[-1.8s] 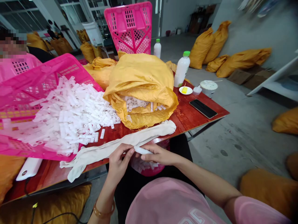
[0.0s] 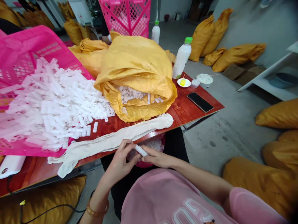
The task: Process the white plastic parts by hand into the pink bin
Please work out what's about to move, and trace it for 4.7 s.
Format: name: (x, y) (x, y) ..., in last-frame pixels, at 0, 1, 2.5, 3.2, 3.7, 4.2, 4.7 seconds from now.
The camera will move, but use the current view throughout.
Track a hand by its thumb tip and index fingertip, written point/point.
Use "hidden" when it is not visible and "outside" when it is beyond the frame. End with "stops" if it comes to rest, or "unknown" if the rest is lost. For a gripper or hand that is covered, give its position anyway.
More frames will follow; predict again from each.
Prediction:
white plastic sleeve: (95, 127) (95, 142) (140, 146) (141, 152) (140, 150) hidden hidden
white plastic insert: hidden (124, 95) (145, 148) (148, 158) (145, 153) hidden hidden
white plastic sleeve: (106, 119) (106, 119) (106, 119) (106, 119) (106, 119) (105, 116) (106, 133)
left hand: (141, 156)/(142, 153) (103, 141)/(100, 141) (133, 145)/(135, 150) (140, 154)/(139, 157) (140, 156)/(140, 157) (108, 114)/(106, 114) (110, 132)/(107, 132)
right hand: (142, 155)/(139, 156) (123, 98)/(126, 99) (147, 158)/(144, 155) (142, 152)/(148, 154) (142, 155)/(140, 157) (147, 147)/(147, 145) (138, 104)/(139, 101)

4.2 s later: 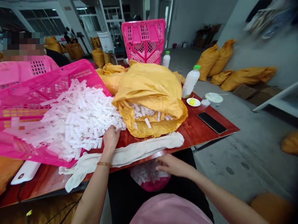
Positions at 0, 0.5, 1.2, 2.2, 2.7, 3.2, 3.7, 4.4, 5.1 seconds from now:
white plastic sleeve: (116, 129) (116, 148) (144, 162) (149, 165) hidden hidden hidden hidden hidden
white plastic insert: (148, 123) (150, 119) (153, 164) (155, 168) hidden hidden hidden hidden hidden
white plastic sleeve: hidden hidden hidden hidden (114, 130) (113, 142) (140, 164) (148, 166) (149, 166)
white plastic insert: hidden hidden hidden hidden (154, 128) (157, 125) (156, 164) (156, 170) (156, 170)
left hand: (119, 128)/(117, 128) (121, 147)/(118, 146) (143, 163)/(144, 154) (150, 173)/(152, 176) (117, 130)/(116, 128) (113, 144)/(112, 142) (143, 167)/(142, 159) (141, 163)/(141, 162) (145, 162)/(145, 175)
right hand: (156, 167)/(156, 164) (148, 121)/(149, 117) (151, 167)/(145, 164) (151, 172)/(146, 166) (158, 148)/(155, 148) (157, 128)/(155, 125) (151, 168)/(148, 163) (147, 175)/(146, 174) (149, 171)/(146, 169)

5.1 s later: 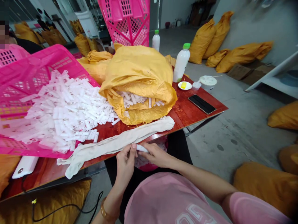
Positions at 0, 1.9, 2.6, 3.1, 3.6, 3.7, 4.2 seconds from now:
white plastic sleeve: hidden (103, 142) (123, 133) (128, 141) (134, 146) (133, 140) (139, 145)
white plastic insert: hidden hidden (143, 133) (144, 136) (141, 146) (143, 141) (145, 146)
left hand: (134, 144)/(135, 155) (107, 142)/(106, 139) (125, 138)/(126, 135) (124, 144)/(128, 138) (132, 144)/(134, 142) (131, 141)/(129, 136) (138, 147)/(139, 155)
right hand: (139, 152)/(137, 151) (141, 102)/(142, 101) (142, 135)/(138, 133) (143, 139)/(139, 134) (143, 148)/(135, 142) (141, 146)/(136, 141) (140, 150)/(137, 150)

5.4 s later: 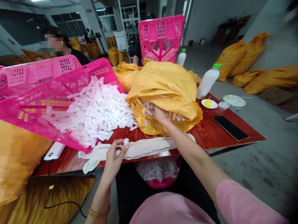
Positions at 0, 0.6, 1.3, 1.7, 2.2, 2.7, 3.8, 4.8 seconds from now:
white plastic sleeve: (126, 142) (144, 146) (152, 154) (156, 158) (155, 159) (160, 170) hidden hidden
white plastic insert: hidden (163, 154) (160, 157) (163, 161) (161, 161) (167, 178) hidden hidden
white plastic sleeve: hidden hidden hidden hidden hidden hidden (117, 136) (147, 153)
left hand: (127, 145)/(125, 143) (147, 150)/(146, 146) (152, 153)/(149, 148) (151, 156)/(151, 165) (155, 164)/(156, 164) (157, 172)/(158, 174) (120, 135)/(119, 136) (152, 152)/(151, 150)
right hand: (151, 110)/(151, 110) (157, 159)/(157, 159) (156, 161)/(154, 158) (156, 163)/(153, 162) (159, 165)/(153, 162) (159, 163)/(158, 170) (154, 119)/(150, 116) (158, 158)/(158, 156)

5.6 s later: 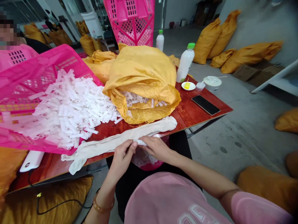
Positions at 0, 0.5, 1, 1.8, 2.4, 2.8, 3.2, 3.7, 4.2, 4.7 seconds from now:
white plastic sleeve: (138, 142) (141, 146) (141, 147) (144, 155) hidden hidden hidden hidden hidden hidden
white plastic insert: (144, 144) (148, 148) (145, 148) (148, 155) hidden hidden hidden hidden hidden hidden
white plastic sleeve: hidden hidden hidden hidden (99, 128) (108, 137) (123, 136) (129, 138) (141, 144) (141, 146)
white plastic insert: hidden hidden hidden hidden hidden hidden (147, 124) (145, 141) (147, 147) (147, 149)
left hand: (136, 142)/(135, 151) (141, 151)/(140, 156) (141, 147)/(140, 158) (141, 160)/(141, 160) (98, 129)/(100, 127) (109, 138)/(110, 132) (122, 137)/(125, 134) (131, 138)/(129, 135) (137, 144)/(137, 133) (136, 145)/(136, 154)
right hand: (140, 146)/(139, 145) (143, 151)/(142, 151) (145, 149)/(143, 149) (143, 159)/(143, 158) (144, 116)/(143, 118) (124, 108)/(126, 105) (146, 127)/(145, 129) (144, 146)/(142, 147) (141, 152)/(141, 152) (143, 157)/(141, 157)

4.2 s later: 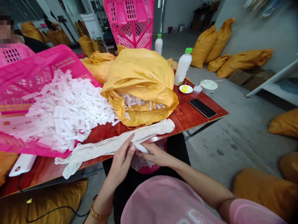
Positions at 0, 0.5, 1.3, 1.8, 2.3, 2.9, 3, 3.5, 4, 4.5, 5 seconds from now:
white plastic sleeve: (139, 147) (139, 149) (140, 155) (142, 159) (140, 156) (142, 161) (139, 157) hidden hidden hidden hidden
white plastic insert: (145, 151) (145, 153) (146, 158) (151, 163) (144, 158) (149, 168) (144, 160) hidden hidden hidden hidden
white plastic sleeve: hidden hidden hidden hidden hidden hidden hidden (116, 120) (110, 134) (120, 136) (135, 150)
white plastic insert: hidden hidden hidden hidden hidden hidden hidden hidden hidden (146, 137) (143, 147)
left hand: (134, 147)/(135, 136) (133, 148)/(133, 157) (138, 155)/(139, 163) (136, 160)/(140, 162) (138, 159)/(141, 161) (139, 162)/(141, 163) (140, 164)/(142, 163) (118, 122)/(118, 123) (113, 134)/(111, 135) (122, 138)/(124, 137) (140, 148)/(139, 148)
right hand: (138, 155)/(138, 155) (140, 160)/(139, 161) (144, 167)/(142, 167) (142, 157)/(145, 167) (142, 157)/(143, 162) (142, 157)/(142, 165) (142, 162)/(143, 165) (150, 142)/(149, 142) (146, 105)/(142, 106) (141, 142)/(142, 140) (145, 148)/(141, 146)

